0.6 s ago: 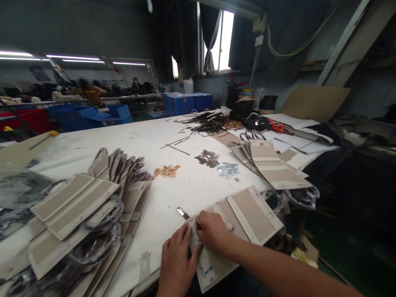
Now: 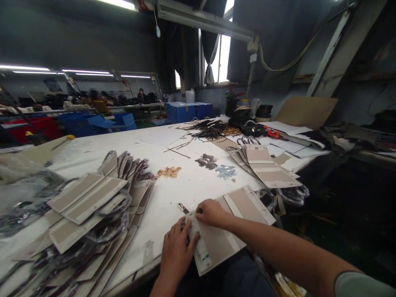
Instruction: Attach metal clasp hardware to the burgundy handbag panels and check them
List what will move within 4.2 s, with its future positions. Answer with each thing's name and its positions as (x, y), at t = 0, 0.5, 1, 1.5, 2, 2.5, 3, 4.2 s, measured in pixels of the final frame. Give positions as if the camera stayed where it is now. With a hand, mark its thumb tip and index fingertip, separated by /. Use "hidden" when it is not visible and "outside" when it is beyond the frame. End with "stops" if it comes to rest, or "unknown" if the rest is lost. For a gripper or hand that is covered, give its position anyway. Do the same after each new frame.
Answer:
beige-backed handbag panel with handles: (229, 226) (229, 227) (230, 221) (230, 225) (232, 224) (233, 225) (234, 226) (237, 222)
hand tool with wrapped handle: hidden hidden (225, 188) hidden hidden hidden hidden (206, 199)
small metal backing plate: hidden (219, 173) (204, 189) (192, 215) (192, 218) (192, 219) (193, 218) (196, 218)
left hand: (194, 235)/(191, 221) (189, 231)/(190, 220) (193, 231)/(192, 220) (194, 232)/(191, 218) (194, 232)/(191, 219) (194, 232)/(191, 219) (189, 223)/(184, 214) (195, 217)/(193, 218)
right hand: (198, 214)/(198, 213) (221, 177)/(219, 177) (206, 190)/(205, 192) (195, 215)/(193, 219) (196, 219)/(194, 221) (195, 219)/(194, 221) (196, 219)/(195, 219) (206, 178)/(209, 189)

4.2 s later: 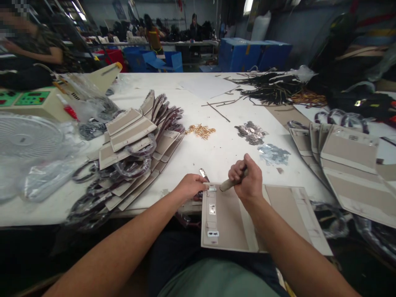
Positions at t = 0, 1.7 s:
hand tool with wrapped handle: (233, 181) (206, 177)
right hand: (245, 155)/(243, 170) (194, 173)/(202, 185)

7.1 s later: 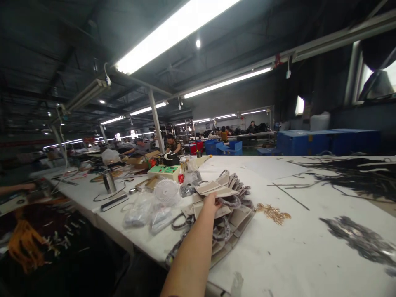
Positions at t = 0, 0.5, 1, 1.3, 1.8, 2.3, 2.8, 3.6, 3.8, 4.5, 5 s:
beige-backed handbag panel with handles: (215, 189) (233, 160) outside outside outside outside outside outside outside outside outside
left hand: (214, 185)/(215, 187) (220, 165)/(215, 152) outside (266, 283)/(272, 296) (310, 290)/(315, 288) (306, 294)/(302, 276) (302, 292)/(301, 278) outside outside/(299, 294) outside/(299, 291) outside/(297, 282)

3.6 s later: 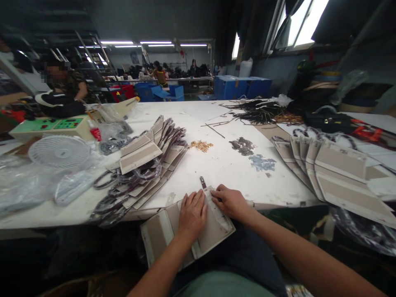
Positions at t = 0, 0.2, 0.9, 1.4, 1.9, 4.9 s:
beige-backed handbag panel with handles: (186, 231) (185, 229) (186, 217) (188, 211) (183, 226) (183, 240)
small metal backing plate: hidden hidden hidden (257, 162) (248, 161) hidden
right hand: (213, 198)/(210, 194) (211, 198)/(208, 191) (211, 198)/(208, 189) (256, 164)/(255, 164) (248, 164)/(248, 166) unknown

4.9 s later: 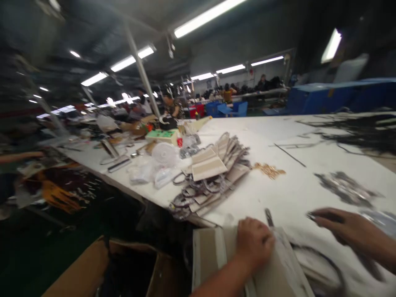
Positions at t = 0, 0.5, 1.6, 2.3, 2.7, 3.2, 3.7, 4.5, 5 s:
beige-backed handbag panel with handles: (238, 268) (242, 255) (240, 255) (240, 255) (240, 255) (240, 255) (241, 255) (243, 253) (243, 251)
hand tool with wrapped handle: hidden hidden hidden hidden hidden hidden hidden (296, 220) (283, 208)
small metal backing plate: hidden (293, 255) (287, 253) (287, 253) (287, 253) (288, 253) (287, 253) stops
left hand: (274, 240)/(272, 237) (274, 232)/(275, 230) (274, 231)/(275, 230) (274, 232)/(275, 230) (275, 232)/(275, 230) (274, 231)/(275, 230) (274, 230)/(275, 230) stops

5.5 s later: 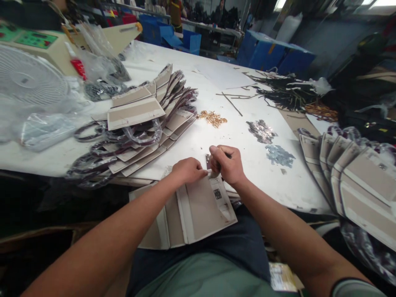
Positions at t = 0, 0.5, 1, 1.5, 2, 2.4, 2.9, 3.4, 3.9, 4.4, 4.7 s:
beige-backed handbag panel with handles: (183, 212) (183, 211) (184, 211) (186, 207) (185, 208) (184, 206) (185, 204) (182, 206) (181, 211) stops
hand tool with wrapped handle: (222, 161) (213, 162) (217, 163) (228, 164) (235, 186) (237, 184) (239, 185) (233, 183) (224, 182) (204, 199) (222, 188)
right hand: (211, 147)/(217, 167) (203, 151)/(213, 170) (223, 142)/(227, 163) (217, 152)/(221, 171) (238, 165)/(239, 182) (249, 161)/(249, 177) (232, 174)/(237, 191) (249, 159)/(249, 173) (206, 171)/(217, 191) (189, 198)/(208, 205) (223, 164)/(229, 186)

